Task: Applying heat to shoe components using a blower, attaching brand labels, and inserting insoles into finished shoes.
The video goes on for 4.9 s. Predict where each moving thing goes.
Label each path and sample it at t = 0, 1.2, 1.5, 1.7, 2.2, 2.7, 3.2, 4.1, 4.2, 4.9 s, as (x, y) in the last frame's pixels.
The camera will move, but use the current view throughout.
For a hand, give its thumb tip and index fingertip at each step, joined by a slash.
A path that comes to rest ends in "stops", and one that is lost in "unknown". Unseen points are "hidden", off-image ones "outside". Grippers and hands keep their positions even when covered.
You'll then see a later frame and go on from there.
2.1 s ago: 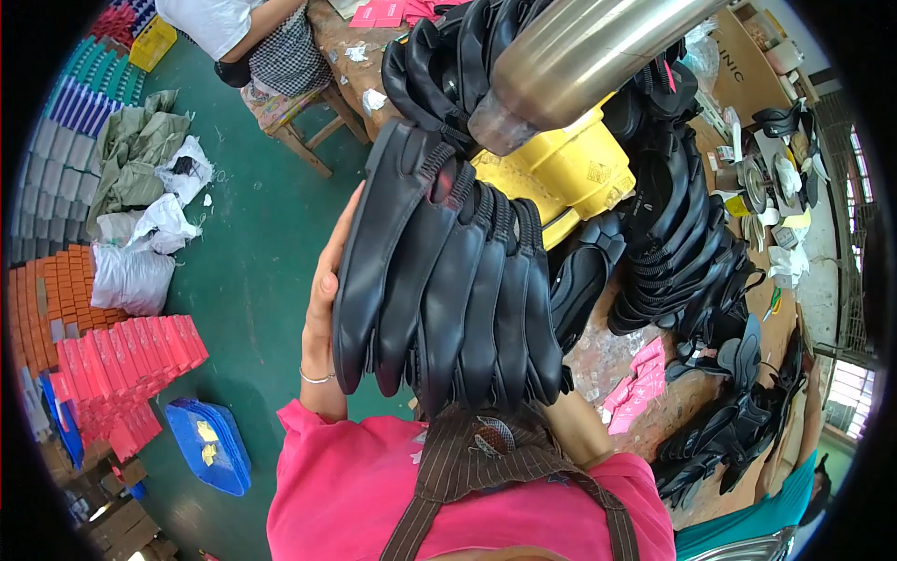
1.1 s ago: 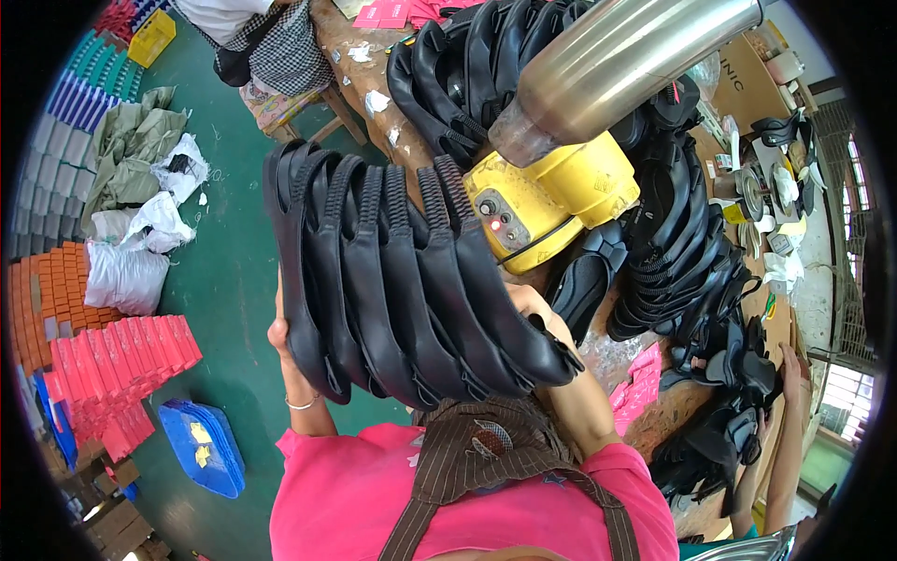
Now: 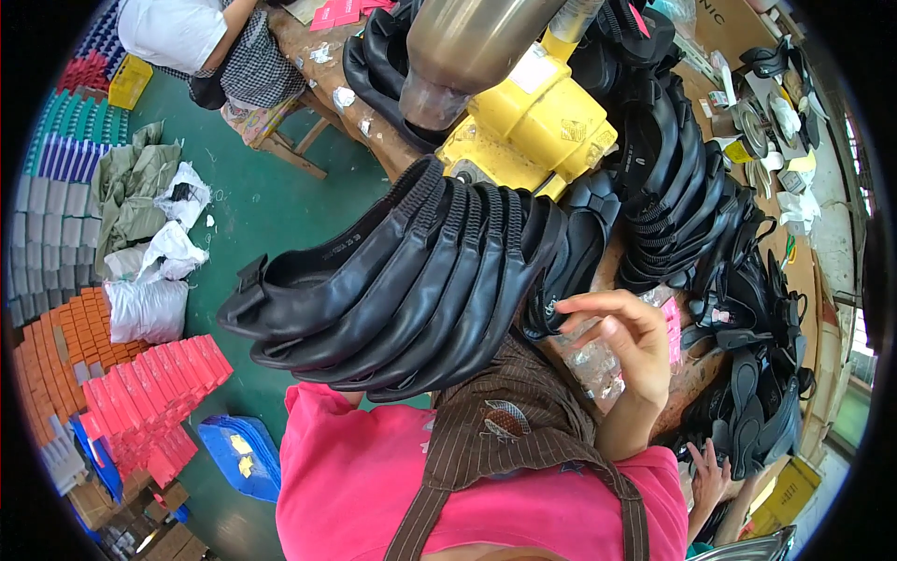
stack of black flat shoes: (406, 288) (393, 341) (466, 357) (615, 297) (741, 244) outside outside hidden hidden hidden
black flat shoe with bow: (577, 245) (577, 245) (577, 245) (577, 245) (577, 245) (577, 245) (577, 245) (537, 245) (552, 267) (577, 323)
pink brand tag: hidden hidden hidden hidden hidden hidden (639, 391) (700, 356) (690, 356) (616, 352)
left hand: (370, 329)/(393, 288) (374, 322)/(403, 294) (409, 302)/(433, 277) (429, 268)/(511, 271) (691, 273)/(665, 181) outside (607, 1)/outside (518, 263)/(523, 237) (531, 286)/(538, 259) (557, 347)/(566, 329)
right hand: (599, 324)/(574, 302) (615, 294)/(600, 239) (574, 368)/(543, 313) (664, 394)/(675, 327) (679, 415)/(731, 383) (689, 408)/(700, 397) (660, 388)/(660, 384) (729, 362)/(734, 356) (734, 364)/(736, 359) (570, 363)/(574, 367)

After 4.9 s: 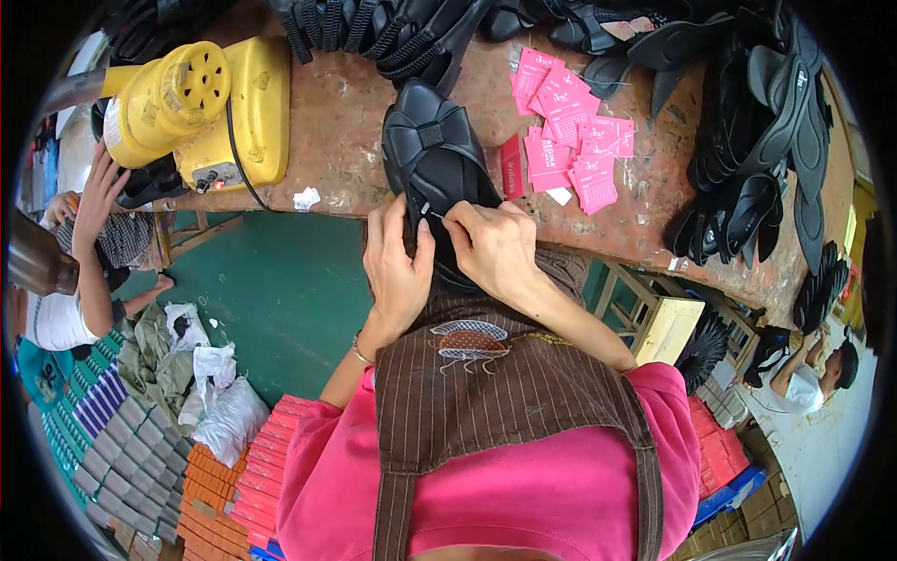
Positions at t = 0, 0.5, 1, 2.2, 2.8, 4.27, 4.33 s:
black flat shoe with bow: (437, 171) (428, 174) (426, 172) (429, 177) (428, 185) (418, 169) (418, 170)
pink brand tag: (512, 165) (531, 194) (531, 194) (530, 196) (496, 243) (433, 245) (435, 245)
left hand: (418, 219)/(408, 195) (408, 222)/(411, 198) (410, 222)/(411, 197) (412, 216)/(412, 201) (410, 216)/(414, 210) (405, 211)/(390, 177) (404, 209)/(388, 178)
right hand: (453, 223)/(458, 224) (440, 225)/(446, 231) (438, 224)/(442, 230) (439, 214)/(438, 209) (480, 228)/(465, 221) (422, 205)/(416, 198) (422, 204)/(416, 197)

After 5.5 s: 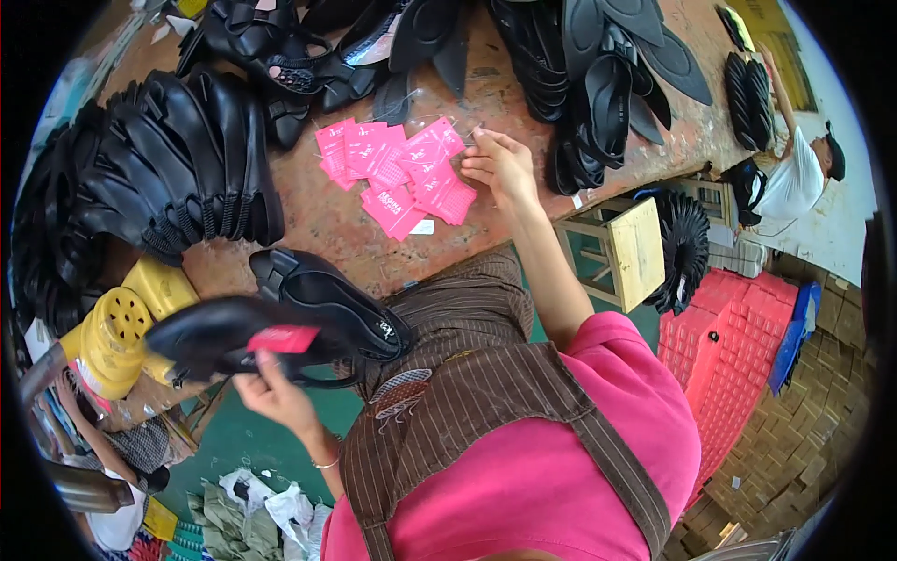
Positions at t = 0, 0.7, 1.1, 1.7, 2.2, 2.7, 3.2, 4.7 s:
black flat shoe with bow: (252, 339) (244, 315) stops
black flat shoe with bow: (332, 299) (334, 289) (331, 277) (333, 274) (333, 283) stops
pink brand tag: (283, 339) (257, 325) stops
pink brand tag: (451, 201) (442, 208) (421, 246) (418, 245) (407, 280) (394, 275) (388, 293) (363, 302)
left hand: (265, 321)/(257, 311) (326, 319)/(314, 306) (340, 321)/(329, 297) (338, 310)/(335, 305) (325, 299)/(328, 298) (330, 297)/(332, 289) (333, 302)/(321, 286) (324, 301)/(304, 293)
right hand: (505, 135)/(501, 139) (411, 194)/(410, 186) (360, 306)/(363, 304) (351, 301)/(350, 298) (390, 303)/(374, 300) (368, 277)/(354, 278) (343, 296)/(341, 292) (328, 302)/(323, 290)

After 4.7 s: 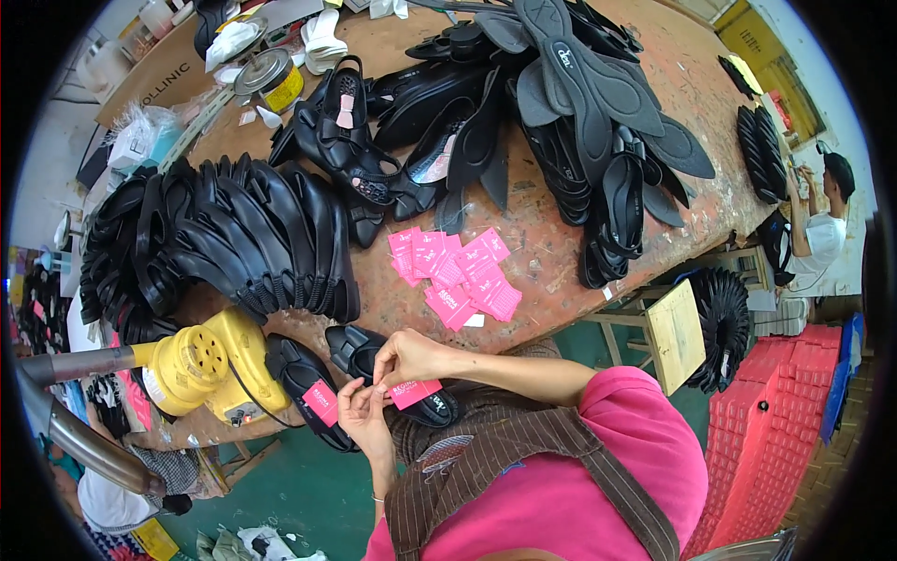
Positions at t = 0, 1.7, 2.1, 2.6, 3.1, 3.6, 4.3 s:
black flat shoe with bow: (311, 393) (125, 225) (100, 231) stops
black flat shoe with bow: (385, 373) (134, 242) (109, 247) stops
pink brand tag: (322, 403) (116, 224) (99, 226) stops
pile of pink brand tags: (454, 275) (457, 264) (438, 245) (413, 264) stops
stack of black flat shoes with bows: (264, 241) (264, 241) (264, 241) (258, 215) (297, 189) (345, 131) (382, 308)
short stack of black flat shoes: (332, 259) (332, 259) (332, 259) (326, 205) (325, 231) (325, 263) (322, 324)
black flat shoe with bow: hidden hidden hidden hidden hidden (383, 81) (374, 291)
left hand: (380, 388)/(363, 381) (63, 242)/(71, 250) (201, 250)/(160, 274) (281, 252)/(266, 262) (356, 285)/(325, 265) (239, 264)/(241, 215) (316, 392)/(288, 363)
right hand: (384, 388)/(380, 378) (456, 337)/(460, 282) (462, 279)/(459, 245) (298, 272)/(302, 227) (339, 242)/(346, 183) (374, 215)/(364, 153) (426, 347)/(415, 278)

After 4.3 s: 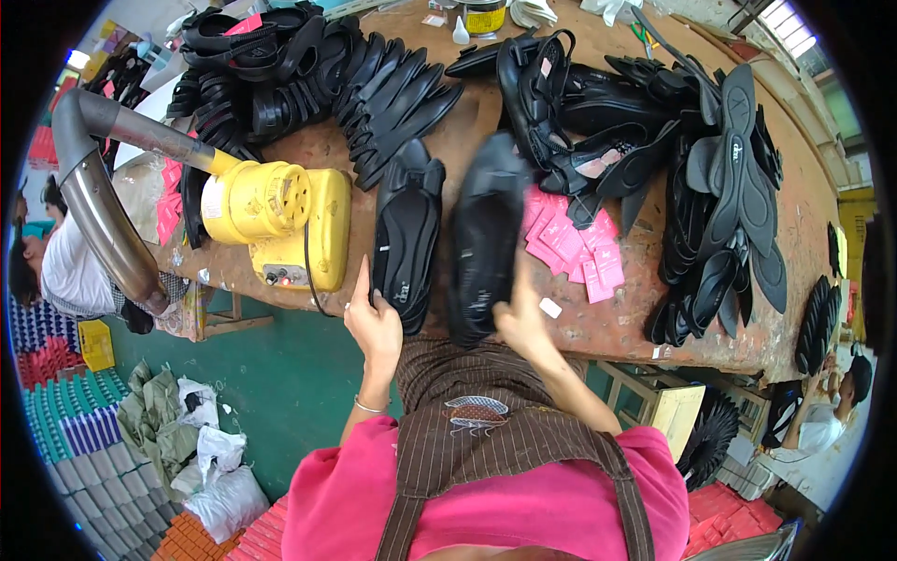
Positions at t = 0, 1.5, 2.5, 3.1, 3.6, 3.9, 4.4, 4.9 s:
stack of black flat shoes with bows: (486, 250) (458, 237) stops
short stack of black flat shoes: (406, 234) (376, 221) stops
black flat shoe with bow: (486, 231) (439, 246) (442, 239) (442, 239) (443, 239) (443, 244) (448, 236) (443, 236)
pink brand tag: hidden (587, 248) hidden hidden hidden (490, 274) (464, 288) (436, 304)
left hand: (374, 291)/(366, 250) (419, 281)/(423, 255) (422, 277)/(419, 262) (418, 279)/(419, 264) (425, 276)/(418, 271) (415, 275)/(412, 275) (411, 261)/(411, 265) (397, 259)/(402, 266)
right hand: (502, 306)/(528, 242) (562, 224)/(568, 217) (447, 270)/(445, 264) (444, 269)/(442, 263) (443, 269)/(441, 262) (457, 276)/(456, 270) (457, 276)/(444, 240) (431, 286)/(426, 272)

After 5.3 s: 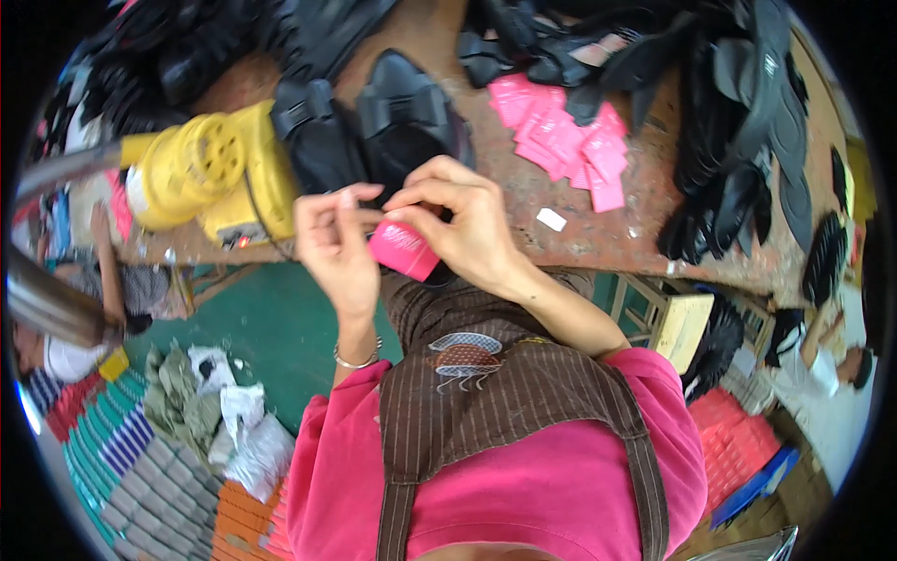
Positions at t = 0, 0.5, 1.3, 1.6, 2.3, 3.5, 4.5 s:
stack of black flat shoes with bows: (432, 140) (432, 140) (432, 140) (432, 140) (432, 140) (424, 171) (429, 168)
black flat shoe with bow: (408, 151) (386, 150) (384, 153) (381, 153) (330, 143) (538, 193) (538, 193)
pink brand tag: (404, 248) (404, 246) (405, 245) (406, 247) (368, 193) (517, 217) (517, 217)
pink brand tag: hidden (606, 190) (606, 190) (606, 190) (594, 184) (518, 260) (515, 252)
left hand: (346, 195)/(345, 200) (367, 213)/(363, 192) (366, 211)/(352, 211) (361, 212)/(345, 219) (314, 186)/(323, 220) (390, 211)/(397, 185) (394, 211)/(400, 185)
right hand: (398, 215)/(396, 204) (386, 208)/(390, 196) (381, 210)/(391, 201) (384, 218)/(393, 209) (619, 161)/(623, 163) (423, 217)/(428, 213) (418, 210)/(427, 210)

